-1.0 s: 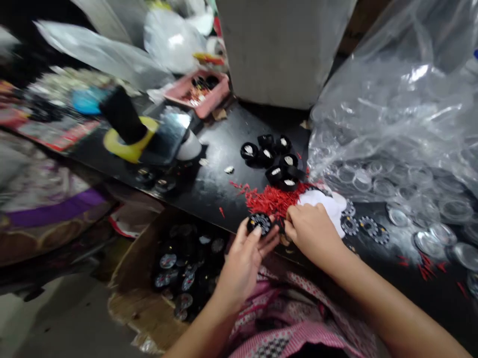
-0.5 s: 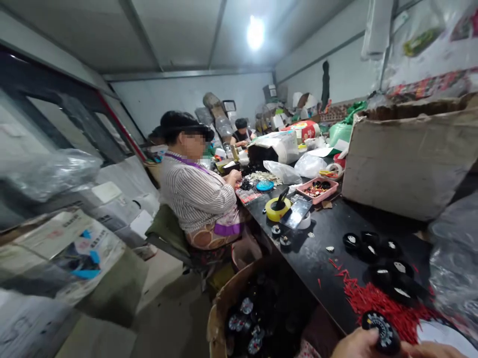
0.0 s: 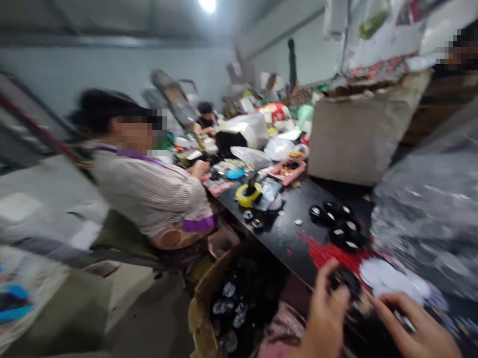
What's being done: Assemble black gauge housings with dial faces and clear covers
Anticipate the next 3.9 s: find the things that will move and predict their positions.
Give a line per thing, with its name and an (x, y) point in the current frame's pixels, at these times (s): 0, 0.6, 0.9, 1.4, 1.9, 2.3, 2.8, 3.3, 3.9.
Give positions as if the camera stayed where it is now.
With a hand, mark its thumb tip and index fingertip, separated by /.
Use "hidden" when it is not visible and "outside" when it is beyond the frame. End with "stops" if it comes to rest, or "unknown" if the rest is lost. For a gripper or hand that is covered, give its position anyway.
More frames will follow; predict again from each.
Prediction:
black gauge housing: (345, 286) (360, 279) (359, 283) (363, 281) (369, 290) (374, 281) (379, 297) (287, 289) hidden
black gauge housing: (340, 236) (340, 236) (340, 236) (340, 236) (340, 236) (340, 236) (340, 236) (340, 236) (328, 226)
black printed dial face: hidden (363, 280) (365, 283) (368, 287) (371, 291) (374, 280) (380, 299) hidden hidden
clear round cover: hidden hidden hidden hidden outside (403, 297) (380, 297) (288, 292) hidden
left hand: (346, 283)/(339, 265) (366, 289)/(363, 276) (363, 293)/(362, 281) (365, 288)/(364, 273) (369, 291)/(364, 277) (361, 270)/(375, 275) (384, 302)/(381, 283) (298, 293)/(297, 278) (336, 234)/(329, 217)

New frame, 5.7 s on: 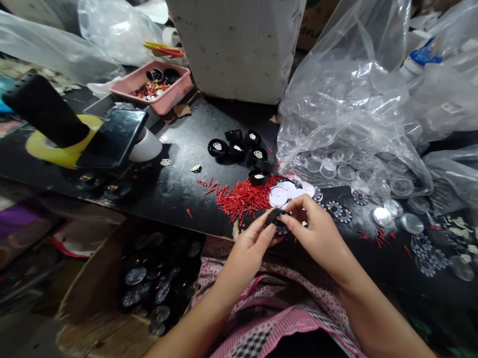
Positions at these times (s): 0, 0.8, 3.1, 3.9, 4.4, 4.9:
black gauge housing: (276, 220) (229, 225) hidden (278, 230) (278, 229) (267, 235)
black printed dial face: (282, 223) (228, 225) hidden (282, 230) (279, 229) hidden
clear round cover: hidden hidden (385, 215) (359, 199) (278, 228) (267, 235)
left hand: (275, 225)/(277, 210) (227, 225)/(229, 216) unknown
right hand: (283, 215)/(285, 212) (255, 217)/(258, 221) (374, 213)/(381, 205) (353, 201)/(360, 194) (282, 217)/(274, 216) (271, 212)/(273, 228)

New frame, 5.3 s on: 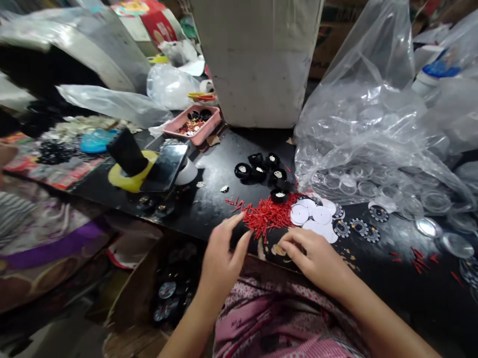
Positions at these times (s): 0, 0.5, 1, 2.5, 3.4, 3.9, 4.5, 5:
black gauge housing: (285, 186) (285, 190) (291, 243) (294, 234) (255, 229) (261, 232) (279, 231) (281, 235)
black printed dial face: hidden hidden hidden (296, 235) (253, 228) (258, 232) (279, 232) (280, 233)
left hand: (245, 234)/(242, 215) (287, 205)/(289, 185) (294, 245)/(295, 232) (290, 236)/(292, 223) (250, 229)/(252, 220) (256, 233)/(259, 224) (279, 236)/(277, 222) (279, 237)/(280, 228)
right hand: (285, 241)/(285, 250) (304, 226)/(299, 234) (314, 224)/(313, 220) (299, 226)/(305, 234) (275, 225)/(278, 226) (276, 233)/(280, 237) (285, 235)/(287, 244) (288, 240)/(289, 246)

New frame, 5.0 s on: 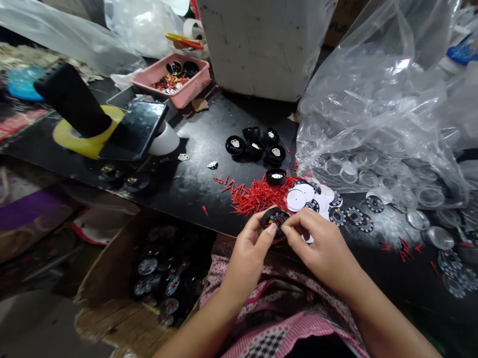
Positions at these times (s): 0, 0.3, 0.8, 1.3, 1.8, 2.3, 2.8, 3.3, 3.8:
black gauge housing: (275, 220) (276, 219) (273, 220) (276, 222) (265, 223) (278, 217) (277, 224) (281, 223) (298, 229)
black printed dial face: (276, 219) (277, 219) (277, 220) (278, 221) (266, 224) (280, 217) (287, 221) (293, 225) (299, 229)
left hand: (275, 223)/(277, 213) (279, 225)/(280, 212) (279, 224)/(282, 212) (276, 223)/(278, 212) (261, 220)/(263, 206) (281, 224)/(280, 208) (279, 230)/(279, 212) (279, 221)/(282, 212) (293, 225)/(290, 212)
right hand: (285, 227)/(286, 234) (285, 224)/(286, 230) (283, 227)/(280, 224) (289, 220)/(288, 224) (287, 222)/(287, 226) (288, 222)/(289, 231) (286, 231)/(295, 246) (289, 224)/(286, 229) (363, 179)/(366, 172)

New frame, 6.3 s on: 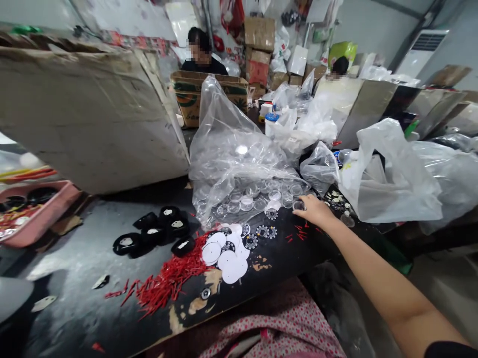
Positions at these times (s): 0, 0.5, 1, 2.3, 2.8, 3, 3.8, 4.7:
clear round cover: (298, 206) (289, 198) (286, 217) hidden hidden hidden (287, 223) (286, 210)
white-backed dial disc: hidden hidden hidden (274, 210) (273, 213) (272, 214) (270, 225) (268, 227)
right hand: (296, 209)/(299, 199) (290, 204)/(287, 192) (296, 216)/(299, 204) (272, 218)/(276, 202) (271, 220)/(273, 207) (274, 217)/(275, 206) (286, 229)/(281, 221) (291, 239)/(287, 233)

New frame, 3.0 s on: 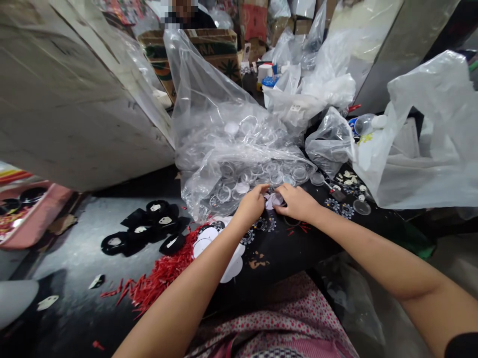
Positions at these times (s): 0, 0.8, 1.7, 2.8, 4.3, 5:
black gauge housing: (166, 223) (166, 223) (166, 223) (166, 223) (148, 231) (249, 221)
clear round cover: hidden (289, 212) (288, 198) stops
white-backed dial disc: (272, 201) (270, 214) (266, 218) (247, 214) stops
left hand: (262, 194)/(270, 185) (269, 209)/(270, 207) (259, 229)/(263, 219) (130, 231)/(138, 219) (138, 236)/(165, 220) (242, 220)/(246, 213)
right hand: (274, 205)/(275, 192) (288, 219)/(282, 209) (293, 231)/(289, 223) (228, 248)/(220, 245) (226, 261)/(218, 261) (256, 229)/(251, 213)

